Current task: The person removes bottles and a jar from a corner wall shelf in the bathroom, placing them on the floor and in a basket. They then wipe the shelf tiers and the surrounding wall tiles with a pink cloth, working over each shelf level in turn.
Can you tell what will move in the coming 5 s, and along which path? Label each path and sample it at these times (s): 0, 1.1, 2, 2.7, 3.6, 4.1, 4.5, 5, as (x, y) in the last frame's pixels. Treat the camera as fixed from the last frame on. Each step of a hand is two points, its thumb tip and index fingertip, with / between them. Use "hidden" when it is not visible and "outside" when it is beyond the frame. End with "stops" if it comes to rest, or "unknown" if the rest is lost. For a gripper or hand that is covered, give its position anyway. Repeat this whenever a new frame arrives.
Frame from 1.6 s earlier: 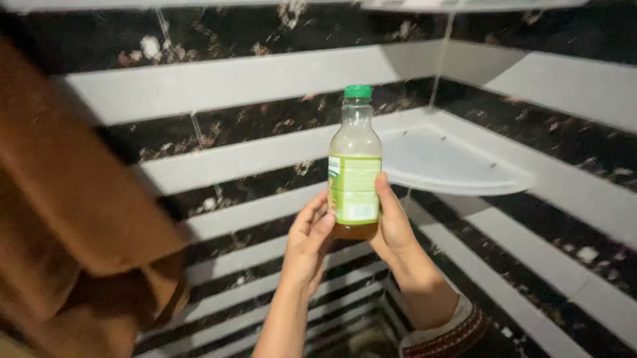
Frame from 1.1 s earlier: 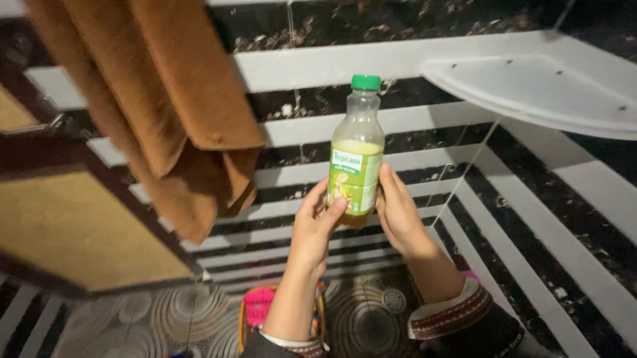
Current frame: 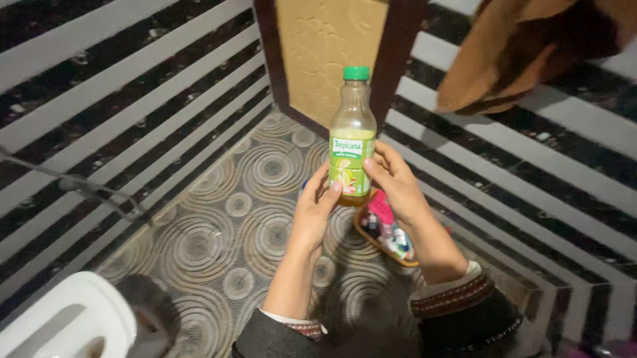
Tropicana bottle with green cap: (352, 140) (308, 160) (313, 216) (312, 219) (311, 212) (311, 206) (311, 206) hidden
left hand: (340, 183)/(334, 161) (300, 183)/(291, 163) (313, 226)/(307, 212) (313, 222)/(313, 214) (341, 160)/(337, 135) (443, 176)/(447, 138) (605, 243)/(609, 194) outside
right hand: (368, 161)/(363, 142) (315, 176)/(321, 164) (306, 221)/(316, 211) (314, 218)/(325, 217) (341, 168)/(357, 153) (438, 182)/(464, 151) (606, 247)/outside outside

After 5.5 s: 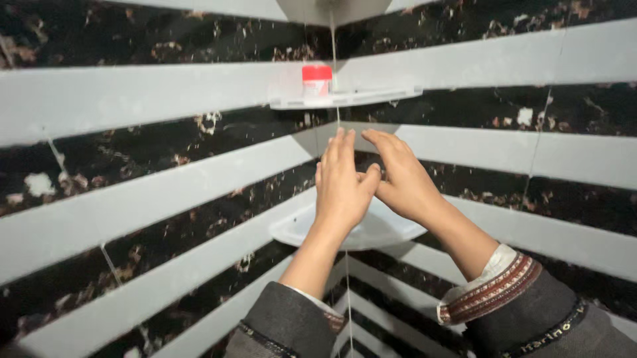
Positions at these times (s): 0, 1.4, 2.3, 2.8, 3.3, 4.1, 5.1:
small white jar with red lid: (317, 83) (305, 74) (271, 316) (244, 352) (269, 335) (271, 318) (228, 335)
left hand: (375, 168)/(348, 131) (278, 109)/(283, 102) (266, 348)/(242, 323) outside outside/(246, 336) (276, 336)/(256, 328) (237, 353)/(216, 354)
right hand: (363, 176)/(368, 133) (318, 73)/(307, 67) (286, 324)/(275, 284) outside/(259, 314) (278, 355)/(269, 351) (330, 289)/(331, 286) (333, 279)/(333, 280)

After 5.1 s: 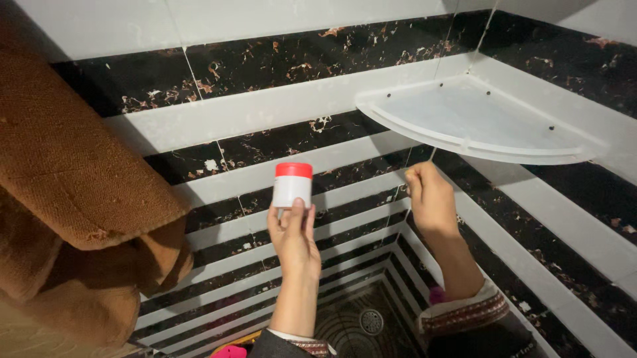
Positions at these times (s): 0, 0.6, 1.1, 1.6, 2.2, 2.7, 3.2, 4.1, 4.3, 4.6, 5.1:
small white jar with red lid: (293, 185) (314, 185) (328, 195) (332, 201) (310, 215) (203, 342) outside outside outside outside outside
left hand: (296, 202)/(280, 196) (321, 207)/(297, 188) (336, 225)/(307, 192) (340, 231)/(313, 195) (312, 247)/(282, 212) outside/(187, 357) outside outside outside outside outside
right hand: (413, 175)/(412, 176) (384, 198)/(376, 172) (337, 185)/(333, 161) (336, 189)/(329, 166) (311, 232)/(318, 183) outside/(199, 304) outside outside outside outside outside

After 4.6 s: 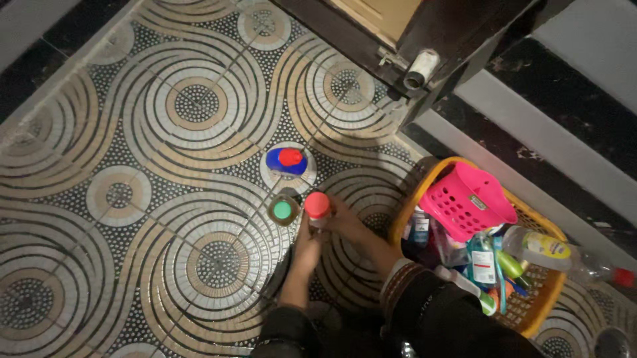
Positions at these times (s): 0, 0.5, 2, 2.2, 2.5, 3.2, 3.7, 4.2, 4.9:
left hand: (326, 225)/(314, 194) (345, 252)/(330, 215) unknown
right hand: (309, 219)/(308, 197) (339, 253)/(331, 212) unknown

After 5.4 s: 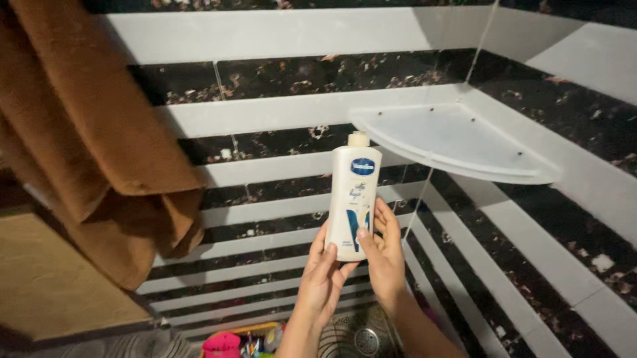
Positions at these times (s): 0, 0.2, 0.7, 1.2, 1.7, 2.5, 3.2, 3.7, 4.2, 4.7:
white Vaseline lotion bottle: (353, 200) (336, 211) (228, 264) (170, 329) outside outside outside outside outside outside
left hand: (331, 244)/(333, 222) (325, 261)/(320, 231) (213, 319)/(214, 281) outside/(179, 338) outside outside outside outside outside outside
right hand: (361, 229)/(377, 199) (332, 245)/(355, 210) (275, 272)/(255, 260) (228, 332)/(226, 307) outside/(221, 339) outside outside outside outside outside

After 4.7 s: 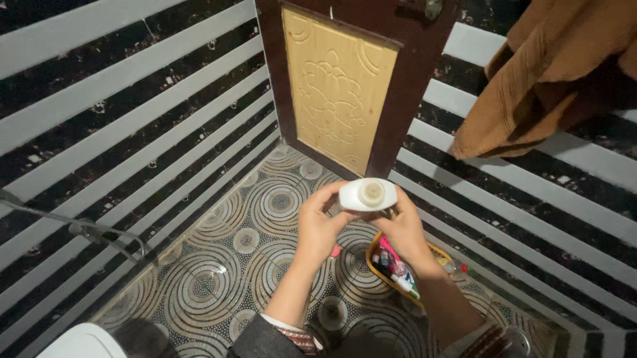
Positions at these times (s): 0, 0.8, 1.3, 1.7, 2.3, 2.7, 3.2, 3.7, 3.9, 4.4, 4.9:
white Vaseline lotion bottle: (367, 198) (353, 172) (309, 154) (288, 154) (296, 194) (303, 216) (307, 231) (307, 233) (307, 233) (304, 222) (304, 222)
left hand: (359, 212)/(350, 187) (328, 204)/(319, 180) (278, 185)/(285, 167) (265, 183)/(269, 162) (290, 207)/(286, 188) (303, 230)/(294, 212) (308, 244)/(299, 228) (309, 251)/(299, 232) (309, 250)/(299, 230) (309, 241)/(299, 229) (343, 216)/(336, 195)
right hand: (369, 219)/(373, 185) (363, 177)/(363, 166) (321, 149)/(315, 147) (289, 152)/(295, 141) (302, 203)/(310, 186) (311, 225)/(313, 209) (314, 239)/(317, 229) (310, 242)/(314, 230) (310, 244)/(315, 233) (314, 240)/(319, 229) (341, 218)/(352, 193)

